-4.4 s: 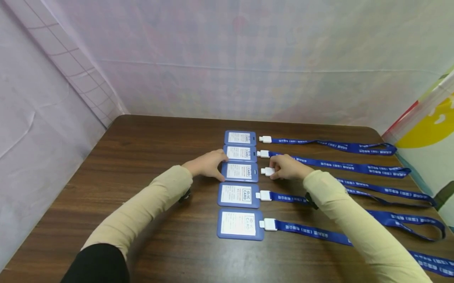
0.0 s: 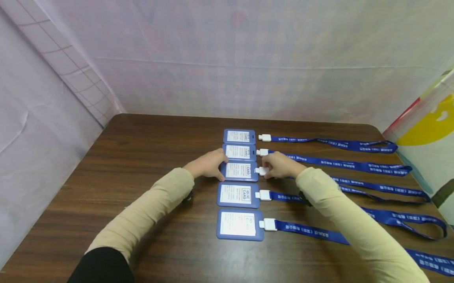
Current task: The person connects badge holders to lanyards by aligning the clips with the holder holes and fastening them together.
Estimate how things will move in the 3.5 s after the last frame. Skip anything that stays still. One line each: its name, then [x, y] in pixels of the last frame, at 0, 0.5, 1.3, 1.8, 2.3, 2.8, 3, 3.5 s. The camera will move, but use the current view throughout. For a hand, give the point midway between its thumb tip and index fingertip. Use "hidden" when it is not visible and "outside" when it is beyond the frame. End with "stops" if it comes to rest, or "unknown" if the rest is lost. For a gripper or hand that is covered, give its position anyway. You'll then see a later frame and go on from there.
right hand: [262, 174] [261, 174] [261, 174] [261, 174] [262, 171] [267, 169] [267, 165] [266, 158]

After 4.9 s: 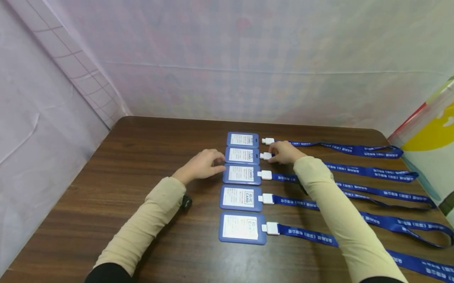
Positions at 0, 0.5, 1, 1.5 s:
left hand: [224, 164] [226, 156] [228, 150] [228, 153]

